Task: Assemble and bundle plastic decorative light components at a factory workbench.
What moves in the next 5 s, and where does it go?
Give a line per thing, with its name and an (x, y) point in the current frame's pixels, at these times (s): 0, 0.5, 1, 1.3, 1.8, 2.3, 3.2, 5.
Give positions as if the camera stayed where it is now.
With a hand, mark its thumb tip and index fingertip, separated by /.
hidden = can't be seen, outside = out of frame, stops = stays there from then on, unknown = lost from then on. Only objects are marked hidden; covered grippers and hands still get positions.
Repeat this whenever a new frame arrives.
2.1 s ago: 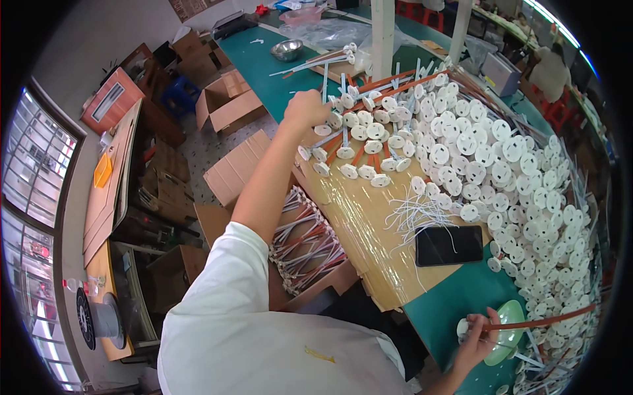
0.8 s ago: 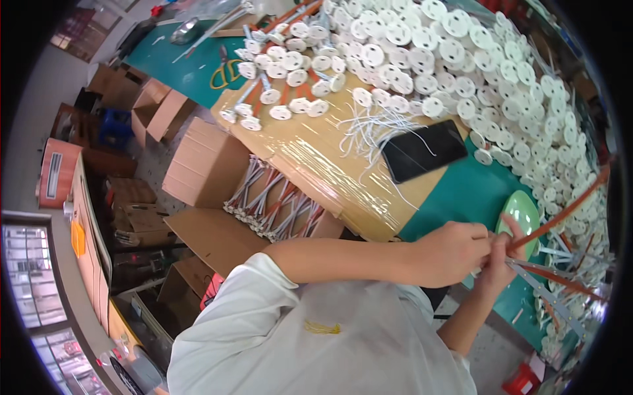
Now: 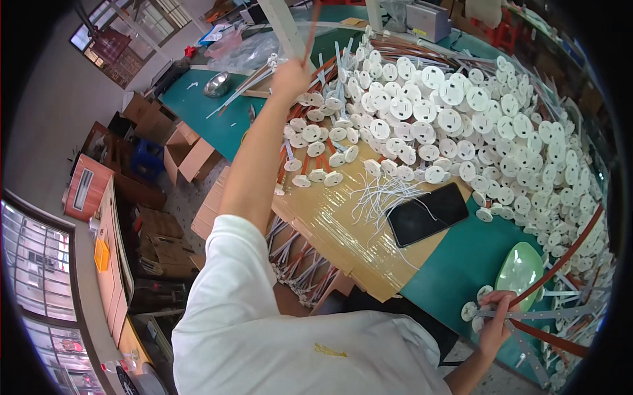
bundle of orange LED strips with white bases: (519, 314) (524, 307) (505, 298) (501, 319) (508, 305) (510, 309) (511, 306) (507, 299)
single LED strip with white base: (309, 47) (540, 295) hidden hidden hidden hidden hidden hidden
small bunch of LED strips with white bases: hidden hidden hidden hidden hidden hidden (320, 67) (296, 38)
left hand: (304, 70)/(299, 71) (491, 302)/(493, 296) (471, 312)/(493, 286) (469, 314)/(489, 291) (328, 75)/(321, 76) (338, 68)/(332, 75) (323, 86)/(315, 81) (292, 13)/(305, 37)
right hand: (504, 295)/(497, 299) (487, 293)/(510, 268) (493, 278)/(498, 270) (474, 295)/(478, 291) (483, 287)/(481, 285) (482, 291)/(479, 290) (482, 290)/(481, 288) (483, 282)/(480, 280)

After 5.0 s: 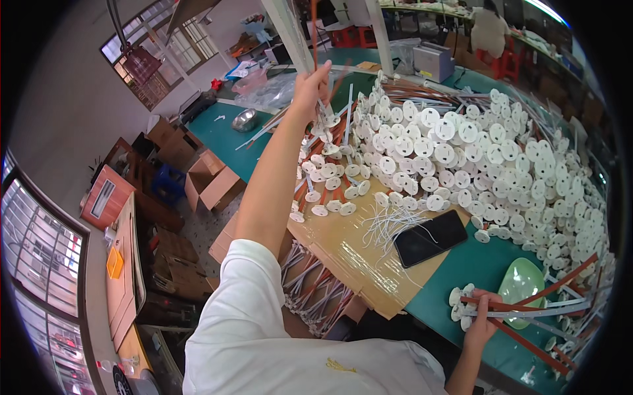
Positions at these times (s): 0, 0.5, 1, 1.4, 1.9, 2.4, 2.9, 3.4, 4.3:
small bunch of LED strips with white bases: (318, 84) (288, 86) (296, 75) (330, 97) (333, 100) (338, 112) (330, 111) (309, 97) (309, 106)
left hand: (315, 61)/(326, 83) (278, 59)/(285, 66) (301, 60)/(305, 76) (337, 94)/(335, 103) (335, 108)/(329, 106) (332, 119)/(329, 118) (328, 123)/(319, 119) (311, 106)/(305, 103) (311, 113)/(302, 111)

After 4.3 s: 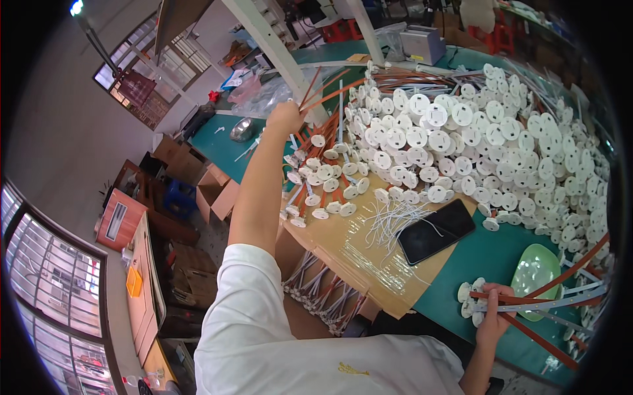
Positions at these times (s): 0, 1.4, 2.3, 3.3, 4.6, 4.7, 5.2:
bundle of orange LED strips with white bases: (516, 304) (531, 271) (531, 245) (550, 229) (469, 295) (460, 297) (392, 260)
small bunch of LED strips with white bases: (302, 109) (500, 242) hidden hidden hidden hidden hidden
left hand: (305, 116)/(295, 115) (514, 253)/(515, 232) (559, 254)/(552, 239) (584, 260)/(578, 183) (470, 317)/(469, 288) (467, 319)/(462, 297) (376, 283)/(385, 285)
right hand: (493, 292)/(492, 292) (517, 257)/(515, 254) (567, 180)/(566, 144) (525, 240)/(526, 224) (476, 263)/(521, 216) (448, 271)/(492, 216) (417, 277)/(420, 252)

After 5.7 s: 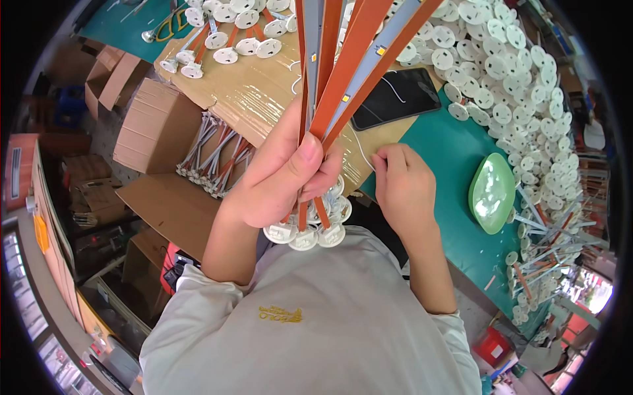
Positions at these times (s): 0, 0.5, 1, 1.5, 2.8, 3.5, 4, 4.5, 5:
bundle of orange LED strips with white bases: (321, 123) (350, 128) (480, 229) (476, 223) (449, 181) (457, 181) (456, 178) (469, 187) (468, 206)
white twist tie: (361, 150) (355, 162) (454, 200) (468, 240) (449, 207) (456, 197) (459, 198) (465, 205) (458, 226)
left hand: (310, 127)/(339, 113) (345, 150)/(372, 145) (466, 242)/(465, 251) (471, 244)/(473, 229) (441, 180)/(449, 208) (450, 170)/(458, 200) (447, 168)/(449, 202) (461, 182)/(442, 220) (460, 197)/(442, 238)
right hand: (374, 163)/(383, 158) (374, 183)/(380, 181) (475, 254)/(492, 236) (461, 275)/(474, 274) (463, 228)/(472, 231) (454, 215)/(454, 218) (447, 216)/(449, 224) (468, 215)/(473, 217) (454, 230)/(467, 220)

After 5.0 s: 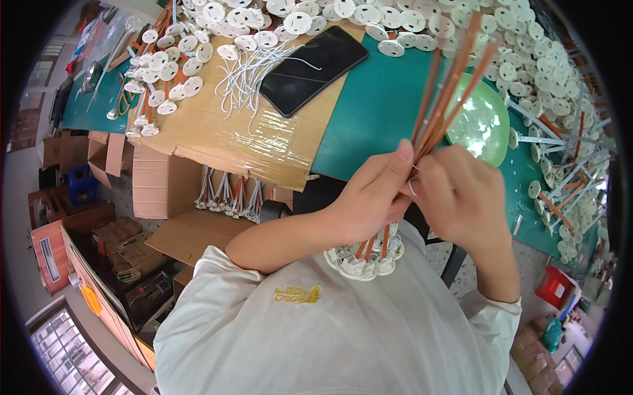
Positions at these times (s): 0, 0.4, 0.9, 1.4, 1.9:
bundle of orange LED strips with white bases: (420, 148) (420, 165) (430, 186) (434, 181) (419, 169)
white twist tie: (413, 176) (416, 179) (426, 209) (422, 203) (418, 197)
left hand: (401, 142)/(405, 196) (401, 161)/(405, 201) (412, 195)/(405, 213) (413, 192)/(407, 209) (405, 183)/(399, 202)
right hand: (421, 182)/(426, 165) (423, 180)/(421, 183) (432, 199)/(422, 216) (421, 207)/(420, 199) (433, 185)/(434, 164)

